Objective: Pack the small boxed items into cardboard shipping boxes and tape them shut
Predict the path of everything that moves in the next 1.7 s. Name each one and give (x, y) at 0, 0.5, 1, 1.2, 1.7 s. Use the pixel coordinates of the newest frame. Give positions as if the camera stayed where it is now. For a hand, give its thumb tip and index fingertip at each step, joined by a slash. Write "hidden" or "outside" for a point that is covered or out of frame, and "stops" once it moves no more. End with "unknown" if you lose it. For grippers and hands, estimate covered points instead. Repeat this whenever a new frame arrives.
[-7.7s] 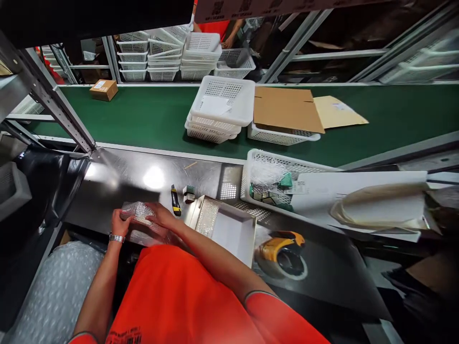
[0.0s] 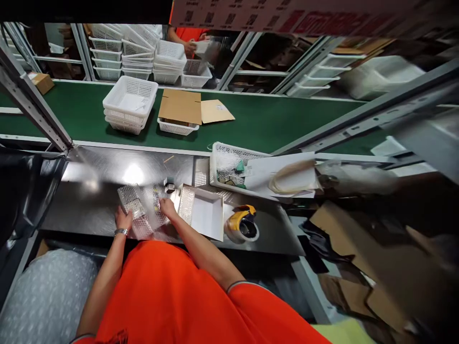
bubble wrap sheet: (143, 210) (142, 210) (134, 210) (125, 215) hidden
right hand: (159, 199)/(158, 206) (165, 194)/(163, 197) (133, 226)/(126, 202) (130, 219)/(125, 201) (122, 211)/(119, 194)

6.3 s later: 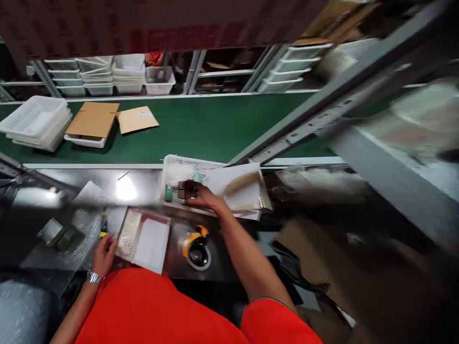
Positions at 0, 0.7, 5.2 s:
bubble wrap sheet: (72, 229) (72, 229) (64, 250)
small dark product box: (186, 189) (80, 245) (133, 200)
left hand: (119, 240)/(116, 236) (69, 243)/(75, 243) (54, 259)/(62, 263)
right hand: (189, 201)/(183, 188) (78, 258)/(72, 239) (69, 235)/(68, 234)

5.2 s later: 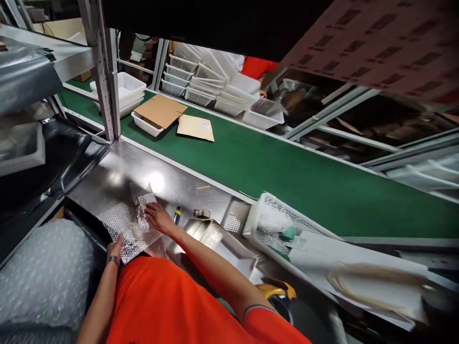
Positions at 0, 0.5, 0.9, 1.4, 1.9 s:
bubble wrap sheet: (133, 225) (141, 208) (149, 209) (150, 207) (149, 211)
left hand: (122, 228)/(121, 234) (141, 219)/(142, 226) (154, 215)/(156, 214) (156, 216)/(155, 210) (146, 216)/(149, 202)
right hand: (145, 215)/(141, 213) (145, 219)/(142, 214) (155, 211)/(149, 213) (153, 202)/(155, 204) (152, 204)/(155, 204)

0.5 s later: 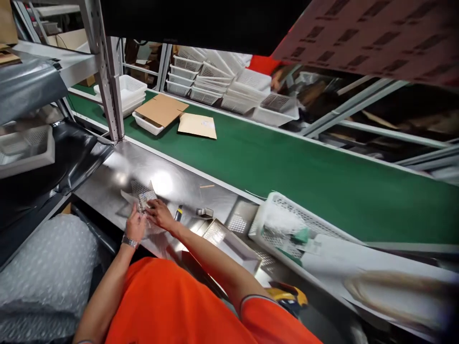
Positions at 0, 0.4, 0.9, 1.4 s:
left hand: (143, 216)/(143, 222) (156, 212)/(158, 211) (158, 214)/(157, 208) (149, 214)/(152, 200)
right hand: (147, 217)/(144, 211) (156, 209)/(151, 210) (155, 200)/(157, 202) (154, 201)/(157, 202)

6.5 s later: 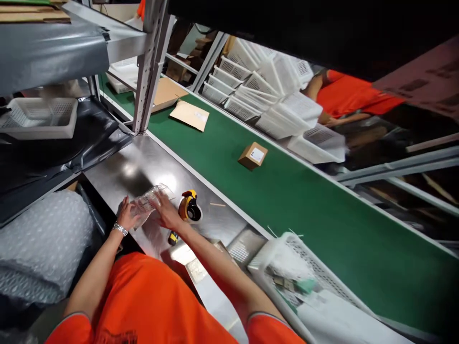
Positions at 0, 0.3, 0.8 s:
right hand: (156, 219)/(150, 200) (145, 216)/(137, 211) (148, 214)/(143, 213)

